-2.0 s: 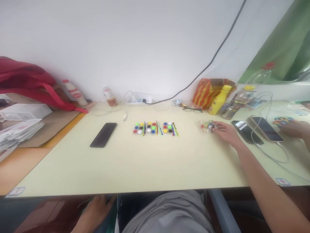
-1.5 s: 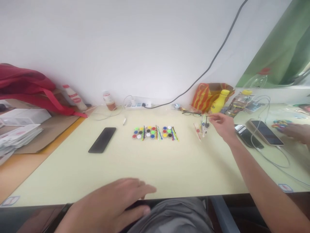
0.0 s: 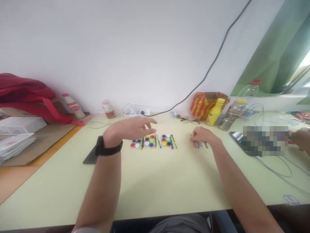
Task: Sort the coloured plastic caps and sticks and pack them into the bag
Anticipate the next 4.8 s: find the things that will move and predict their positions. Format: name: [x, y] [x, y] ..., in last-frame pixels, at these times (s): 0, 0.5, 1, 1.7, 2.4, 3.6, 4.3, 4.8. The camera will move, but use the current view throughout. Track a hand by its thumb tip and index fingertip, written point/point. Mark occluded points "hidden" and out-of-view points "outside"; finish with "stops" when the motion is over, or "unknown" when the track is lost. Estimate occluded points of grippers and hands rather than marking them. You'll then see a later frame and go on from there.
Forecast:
red plastic stick: [193, 142] [193, 142] [188, 132] [183, 126] [186, 126] [192, 143] stops
red plastic cap: [195, 142] [195, 142] [190, 132] [182, 126] [180, 134] hidden hidden hidden
left hand: [157, 130]/[156, 125] [170, 132]/[170, 131] [178, 131]/[179, 129] [183, 129]/[182, 127] [182, 137]/[183, 137] [185, 134]/[186, 133] [187, 138]/[185, 137] [186, 142]/[186, 141]
right hand: [194, 140]/[196, 140] [195, 137]/[194, 138] [189, 133]/[189, 134] [182, 126]/[180, 128] [185, 132]/[183, 130] [186, 131]/[184, 132] [189, 138]/[185, 136] [190, 134]/[190, 132]

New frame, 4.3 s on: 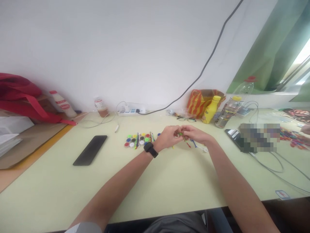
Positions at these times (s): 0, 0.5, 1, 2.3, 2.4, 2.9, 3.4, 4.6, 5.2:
blue plastic stick: [194, 143] [194, 143] [194, 138] [184, 126] [187, 127] [188, 139] stops
yellow plastic stick: [202, 143] [202, 143] [202, 143] hidden hidden [198, 137] [190, 130] [190, 131] [190, 137]
blue plastic cap: [192, 139] [192, 139] [192, 137] [178, 133] [180, 138] hidden hidden hidden hidden
yellow plastic cap: hidden hidden hidden hidden hidden hidden [188, 130] [184, 139] [180, 140]
left hand: [182, 137]/[180, 136] [181, 141]/[181, 140] [174, 138]/[179, 140] [182, 136]/[180, 136] [184, 143]/[183, 142] [176, 143]/[174, 137] [180, 139]/[179, 131] [185, 143]/[186, 143] [182, 141]/[183, 141]
right hand: [184, 137]/[180, 135] [186, 133]/[185, 131] [194, 137]/[195, 137] [185, 130]/[182, 129] [187, 132]/[185, 130] [197, 136]/[199, 136] [185, 129]/[190, 129] [189, 133]/[187, 131] [209, 154]/[210, 153]

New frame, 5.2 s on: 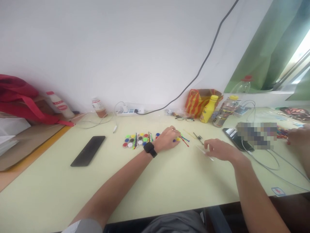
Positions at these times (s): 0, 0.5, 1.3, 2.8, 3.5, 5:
black plastic stick: [198, 138] hidden hidden [199, 139] [197, 135] [186, 135]
white plastic stick: [206, 153] [182, 125] [184, 127] hidden hidden hidden
white plastic cap: [205, 151] [182, 124] [182, 128] [173, 143] stops
left hand: [180, 141]/[181, 141] [183, 128]/[184, 124] [183, 134]/[185, 130] [174, 145]/[175, 139] [178, 141]/[178, 135] [185, 140]/[183, 139]
right hand: [207, 153]/[208, 152] [184, 125]/[179, 126] [183, 131]/[183, 129] [194, 131]/[194, 133] [196, 135]/[197, 135] [185, 138]/[183, 137]

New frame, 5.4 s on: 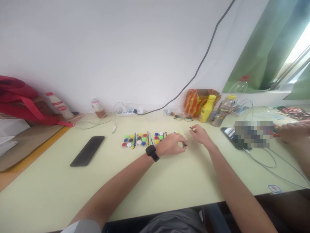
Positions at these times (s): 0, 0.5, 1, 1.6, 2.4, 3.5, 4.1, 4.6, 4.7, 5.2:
black plastic stick: [192, 129] [185, 135] [184, 139] [181, 136] hidden [185, 142] stops
bunch of coloured caps and sticks: [143, 139] [143, 139] [143, 139] [143, 139] [143, 139] [137, 141] [146, 141] [154, 140] stops
left hand: [185, 147]/[187, 147] [180, 146]/[181, 147] [179, 144]/[182, 140] [174, 136]/[177, 130] [131, 138]/[130, 129] [135, 142]/[138, 134] [148, 141]/[149, 133] [151, 142]/[152, 131] [155, 143]/[157, 132] [152, 138]/[154, 130]
right hand: [191, 131]/[190, 130] [181, 137]/[182, 134] [182, 138]/[181, 137] [182, 138]/[182, 138] [173, 139]/[170, 131] [136, 143]/[137, 134] [149, 141]/[148, 131] [185, 134]/[183, 130] [184, 135]/[182, 132] [182, 135]/[179, 133]

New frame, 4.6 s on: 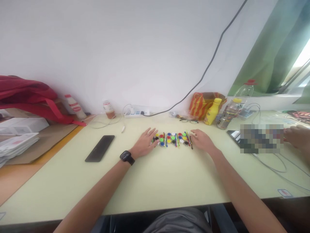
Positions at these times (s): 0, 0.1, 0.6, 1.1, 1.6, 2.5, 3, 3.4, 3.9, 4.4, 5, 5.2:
black plastic cap: [186, 143] [186, 143] [186, 143] [186, 143] [186, 143] [186, 143] [186, 143] [186, 141] [170, 155] stops
left hand: [158, 142]/[159, 131] [162, 142]/[164, 132] [160, 138]/[161, 130] [145, 140]/[145, 133] [148, 143]/[148, 135] [138, 135]/[138, 138] [135, 138]/[133, 140] [137, 137]/[136, 139] [161, 155]/[162, 150] [167, 161]/[171, 153] stops
right hand: [191, 135]/[189, 132] [189, 136]/[187, 133] [188, 136]/[185, 134] [189, 138]/[187, 137] [189, 138]/[185, 138] [194, 136]/[194, 139] [193, 138]/[193, 139] [187, 142]/[186, 142] [171, 154]/[170, 155] [193, 139]/[194, 142] [193, 142]/[192, 144] [195, 141]/[194, 142]

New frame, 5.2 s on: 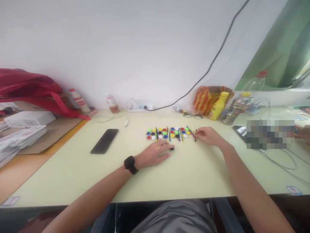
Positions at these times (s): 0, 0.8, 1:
left hand: [170, 156]/[176, 148] [168, 150]/[172, 145] [168, 150]/[172, 144]

